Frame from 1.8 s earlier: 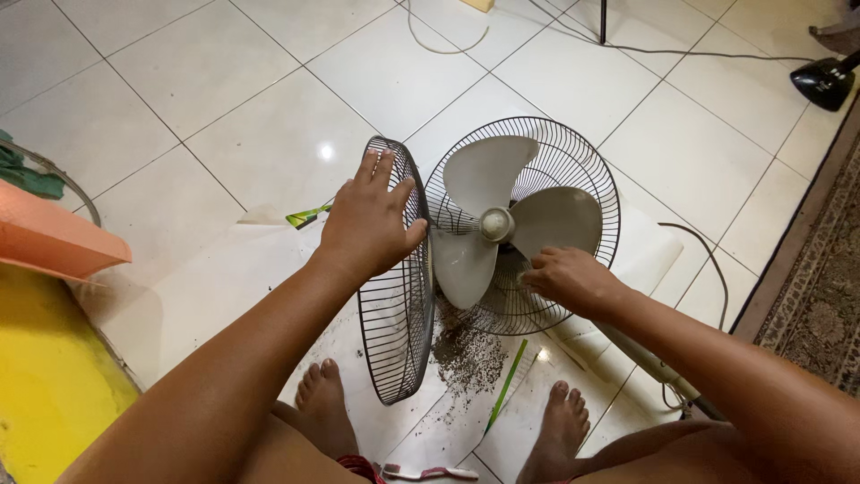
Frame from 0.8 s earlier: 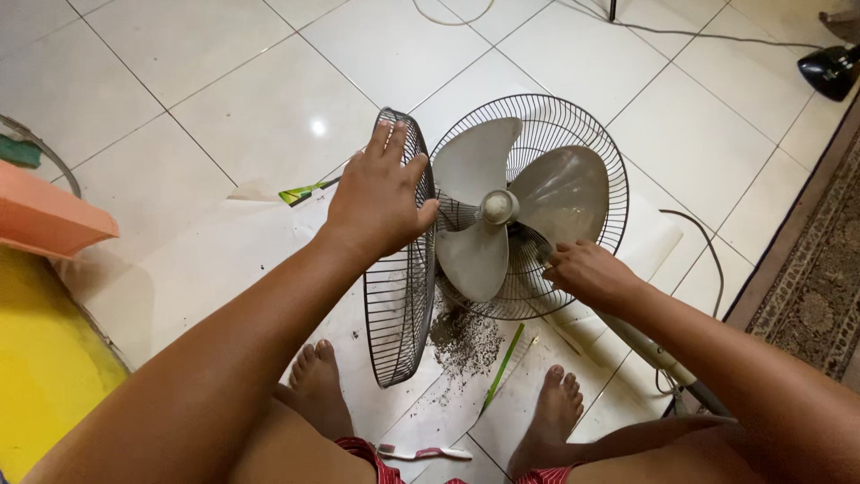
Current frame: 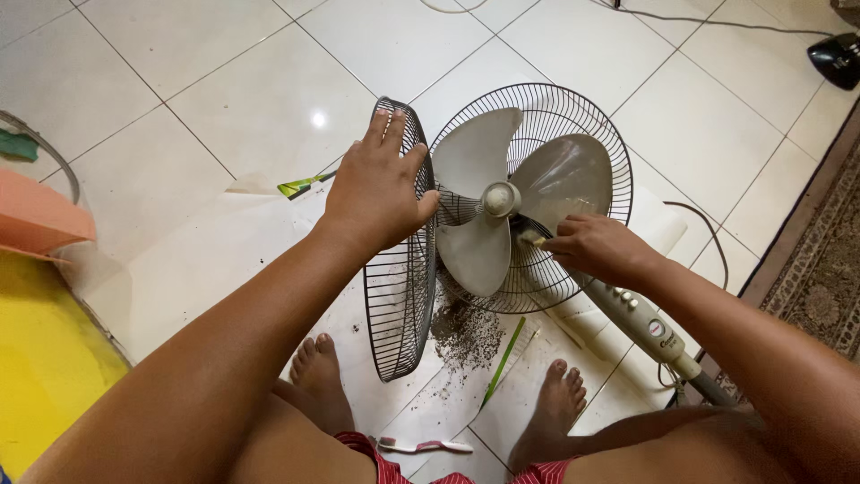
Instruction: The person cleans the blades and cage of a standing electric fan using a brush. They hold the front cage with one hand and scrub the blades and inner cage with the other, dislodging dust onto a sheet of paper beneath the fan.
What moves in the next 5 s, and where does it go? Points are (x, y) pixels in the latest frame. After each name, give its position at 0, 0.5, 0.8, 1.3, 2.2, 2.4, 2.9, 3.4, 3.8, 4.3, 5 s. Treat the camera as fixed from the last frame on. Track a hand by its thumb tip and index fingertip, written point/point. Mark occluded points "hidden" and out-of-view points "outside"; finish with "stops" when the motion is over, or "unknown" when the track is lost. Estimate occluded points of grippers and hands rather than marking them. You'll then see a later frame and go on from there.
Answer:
small paintbrush: (540, 241) (543, 256) (548, 274) (542, 280) (548, 261) (552, 271) (561, 271) (573, 265) (572, 265) (592, 239) (580, 240)
right hand: (556, 261)/(542, 246) (545, 276)/(534, 266) (545, 281)/(546, 277) (537, 283)/(535, 278) (549, 268)/(543, 260) (550, 276)/(536, 270) (553, 267)/(556, 265) (567, 264)/(568, 264) (565, 259)/(563, 258) (591, 233)/(589, 229) (580, 241)/(580, 238)

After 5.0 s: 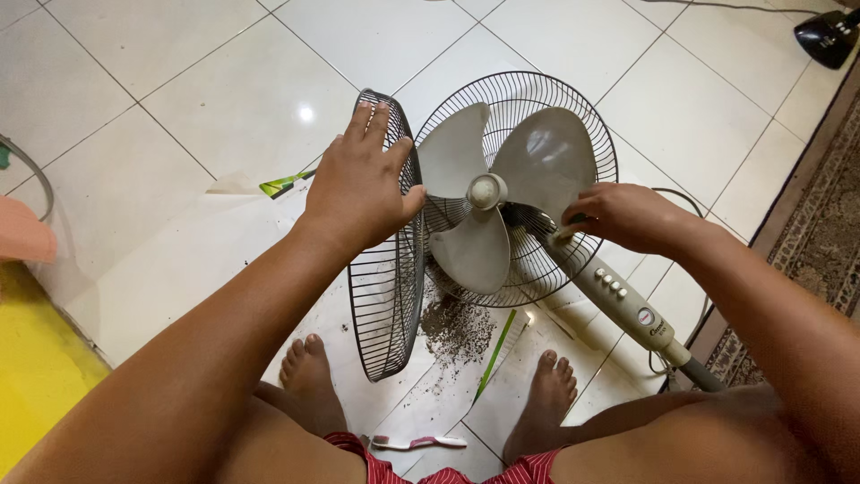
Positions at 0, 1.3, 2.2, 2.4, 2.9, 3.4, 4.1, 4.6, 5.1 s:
small paintbrush: (568, 230) (601, 234) (588, 225) (598, 224) (563, 211) (582, 223) (541, 201) (563, 212) (599, 211)
right hand: (568, 231)/(568, 228) (601, 227)/(595, 222) (583, 228)/(590, 227) (591, 223)/(594, 220) (575, 217)/(565, 207) (576, 220)/(577, 216) (557, 207)/(545, 203) (561, 220)/(578, 219) (592, 202)/(599, 206)

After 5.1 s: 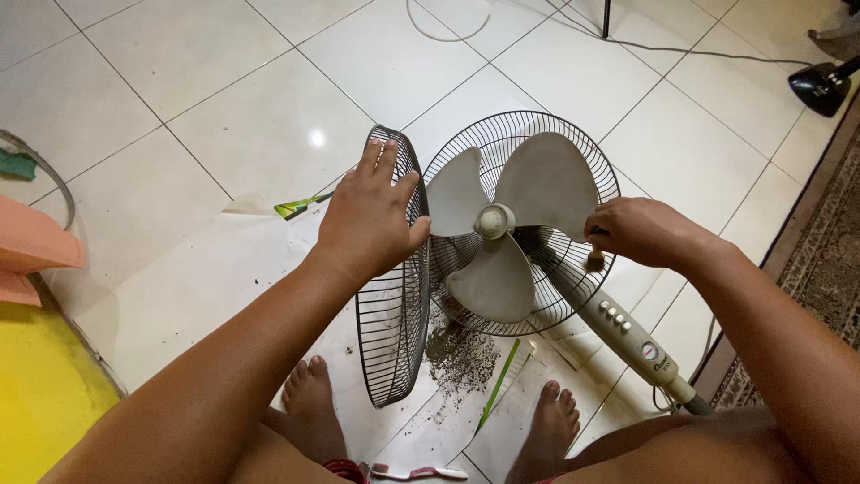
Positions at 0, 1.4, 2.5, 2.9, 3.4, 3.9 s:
small paintbrush: (597, 247) (552, 234) (601, 244) (564, 241) (582, 239) (597, 226)
right hand: (589, 239)/(596, 242) (556, 245)/(550, 242) (607, 242)/(603, 233) (571, 258)/(561, 249) (583, 241)/(581, 233) (607, 208)/(611, 209)

